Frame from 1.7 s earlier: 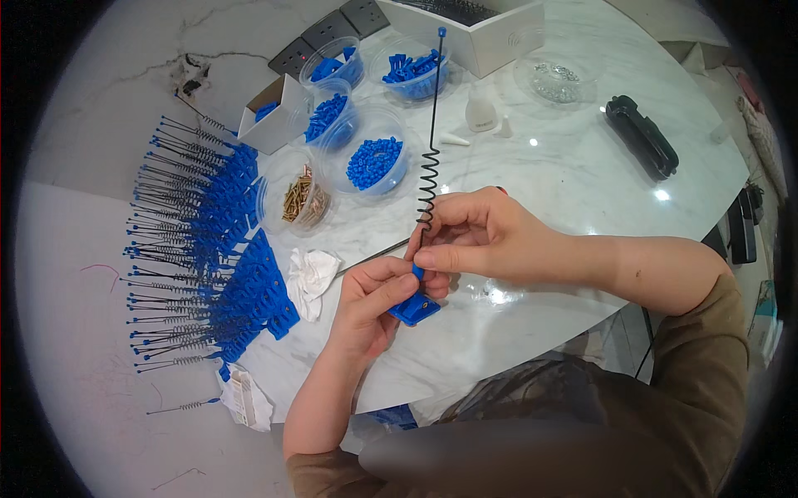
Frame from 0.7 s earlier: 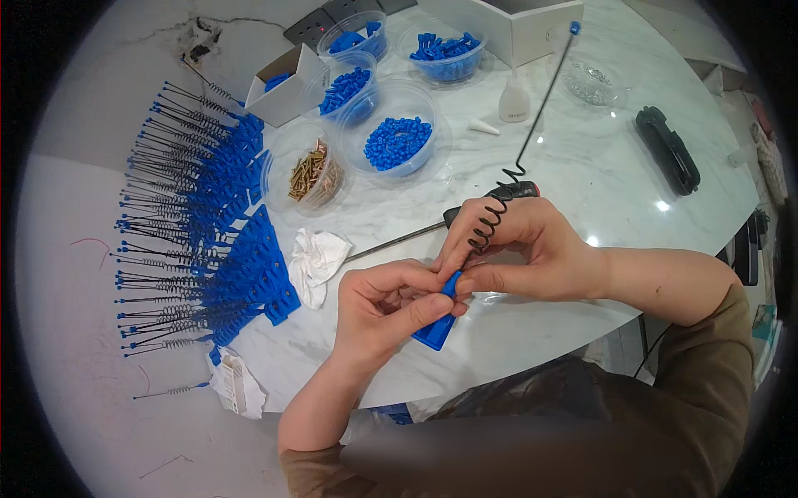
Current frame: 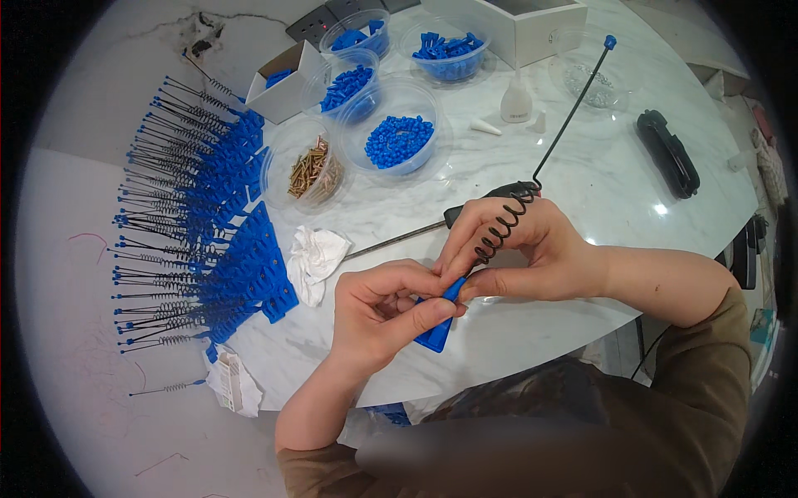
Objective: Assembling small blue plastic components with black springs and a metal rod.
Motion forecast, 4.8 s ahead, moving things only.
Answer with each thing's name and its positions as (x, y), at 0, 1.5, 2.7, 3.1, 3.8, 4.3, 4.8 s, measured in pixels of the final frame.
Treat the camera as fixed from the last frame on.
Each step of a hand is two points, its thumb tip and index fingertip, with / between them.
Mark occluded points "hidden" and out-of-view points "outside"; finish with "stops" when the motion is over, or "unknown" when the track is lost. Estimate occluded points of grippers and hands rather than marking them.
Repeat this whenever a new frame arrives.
black spring rod with blue base and tip: (506, 222) (473, 203) stops
left hand: (447, 310)/(450, 290) (435, 299)/(444, 287) unknown
right hand: (473, 299)/(459, 286) (462, 290)/(453, 277) stops

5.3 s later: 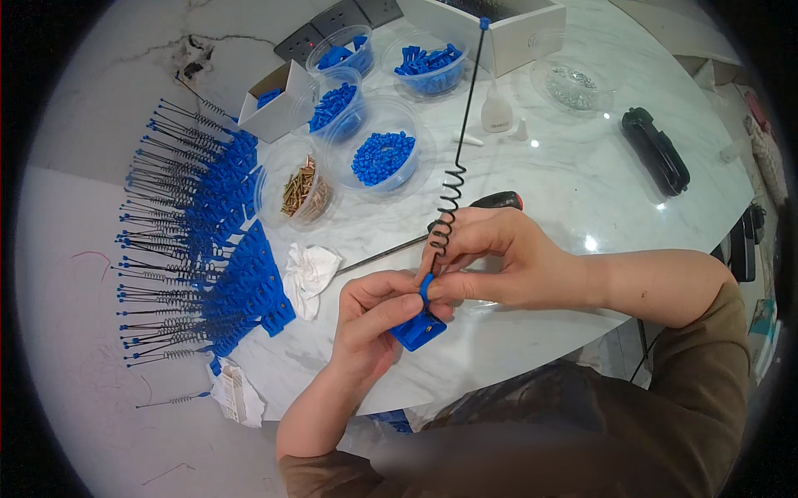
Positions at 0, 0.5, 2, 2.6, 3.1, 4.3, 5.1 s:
black spring rod with blue base and tip: (448, 209) (450, 200) (472, 207) (490, 215) (479, 198) (480, 202) (483, 210)
left hand: (413, 302)/(430, 290) (417, 296)/(426, 293) (445, 296)/(447, 291) (442, 295)/(434, 291) (446, 294)/(449, 285) (441, 285)/(453, 290) (457, 296)/(454, 273)
right hand: (445, 299)/(431, 284) (442, 300)/(432, 278) (463, 266)/(451, 257) (470, 271)/(455, 257) (464, 262)/(453, 255) (464, 289)/(445, 268) (469, 266)/(455, 247)

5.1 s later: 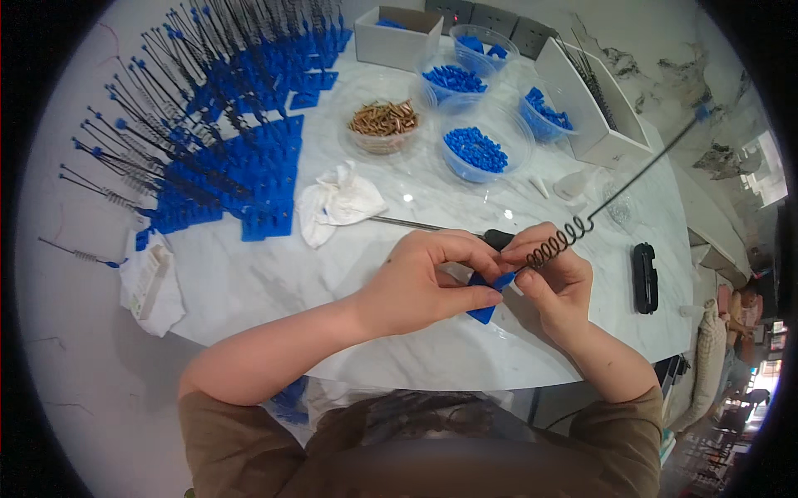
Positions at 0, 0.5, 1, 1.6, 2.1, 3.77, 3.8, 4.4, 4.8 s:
black spring rod with blue base and tip: (552, 247) (508, 249) (456, 241) (454, 249) (455, 247) (466, 228) (466, 228) (469, 232) (471, 232)
left hand: (492, 300)/(497, 280) (473, 282)/(478, 266) (454, 269)/(459, 259) (460, 283)/(472, 251) (463, 266)/(474, 250) (465, 270)/(471, 248) stops
right hand: (511, 281)/(510, 260) (495, 282)/(496, 261) (480, 280)/(477, 260) (476, 278)/(473, 258) (479, 277)/(472, 256) (482, 272)/(476, 242) (482, 272)/(476, 241) (484, 274)/(478, 247) (484, 274)/(479, 250)

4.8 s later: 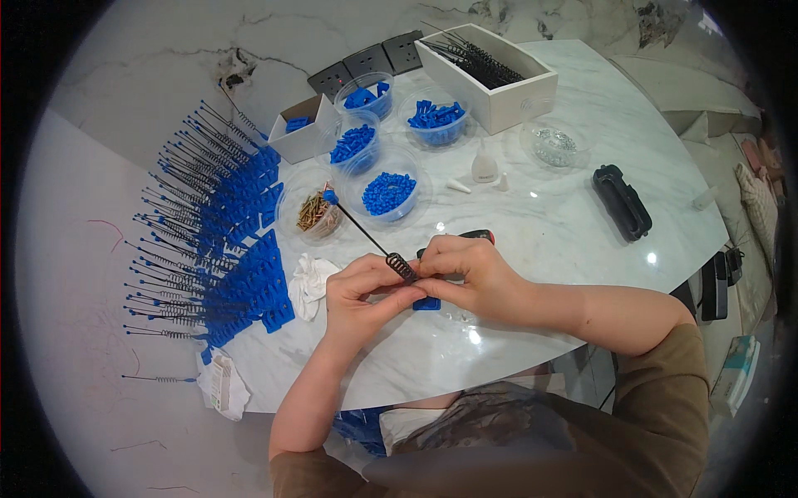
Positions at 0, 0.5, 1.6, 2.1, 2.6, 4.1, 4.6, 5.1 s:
black spring rod with blue base and tip: (398, 264) (397, 265) (349, 247) (318, 244) (329, 248) (225, 316) hidden hidden
left hand: (416, 294)/(411, 275) (417, 297)/(410, 277) (374, 270)/(374, 262) (353, 271)/(349, 256) (383, 289)/(364, 257) (251, 326)/(242, 319) (232, 348)/(218, 344) (409, 289)/(392, 286)
right hand: (423, 291)/(410, 275) (422, 291)/(410, 276) (416, 307)/(401, 265) (419, 327)/(400, 277) (423, 326)/(404, 274) (426, 301)/(407, 270) (425, 300)/(407, 279) (415, 254)/(400, 232)

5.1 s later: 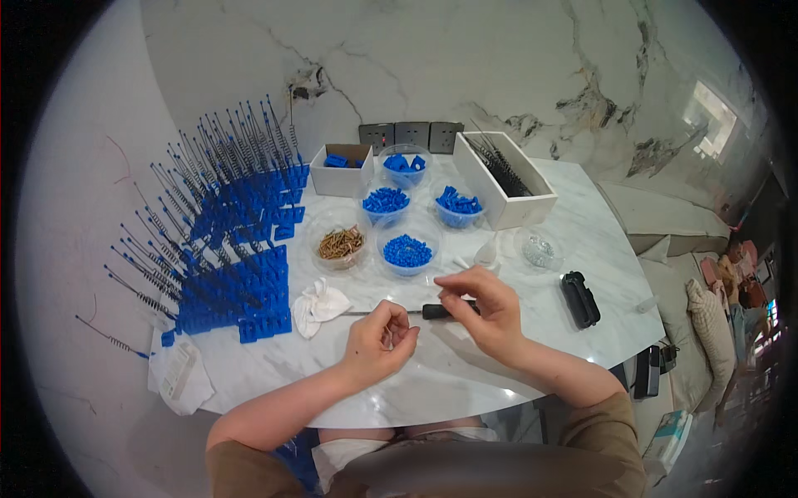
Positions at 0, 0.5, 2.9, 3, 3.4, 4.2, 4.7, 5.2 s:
blue slotted rectangular base: hidden hidden (396, 304) (395, 303) (392, 299) (393, 300) (391, 293) (417, 325)
left hand: (412, 332)/(401, 326) (401, 309)/(387, 300) (404, 322)/(398, 288) (404, 321)/(397, 287) (399, 316)/(394, 284) (395, 314)/(390, 290) (398, 308)/(389, 281) (415, 342)/(428, 323)
right hand: (441, 302)/(434, 283) (343, 158)/(345, 147) unknown

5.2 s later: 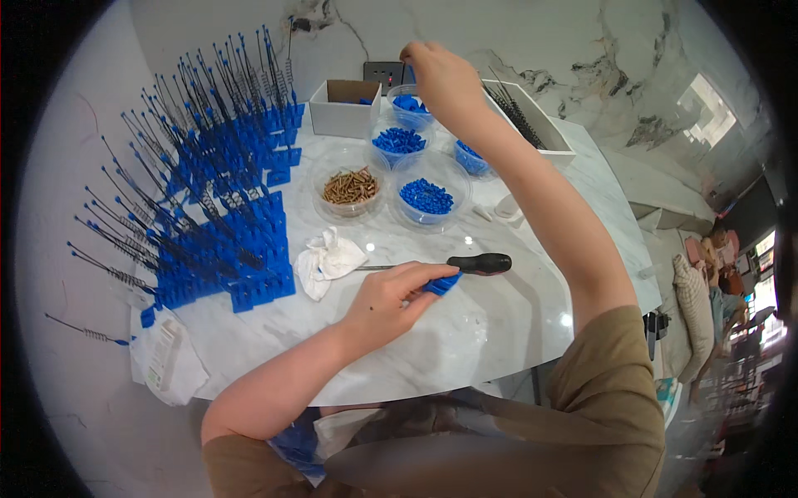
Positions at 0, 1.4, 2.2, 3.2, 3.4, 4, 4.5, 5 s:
blue slotted rectangular base: (441, 283) (441, 304) stops
blue square piece with round hole: hidden (451, 277) (441, 287) (436, 269) (431, 270) (428, 265) (432, 267) (440, 273)
small white glue bottle: (507, 207) (507, 207) (507, 207) (507, 207) (507, 207) (511, 205) (537, 204) (480, 255)
left hand: (437, 301)/(453, 279) (442, 296)/(443, 260) (431, 307)/(427, 273) (426, 294)/(425, 257) (427, 292)/(425, 254) (424, 288)/(414, 251) (421, 284)/(417, 249) (429, 298)/(434, 267)
right hand: (417, 71)/(411, 63) (674, 322)/(664, 265) unknown

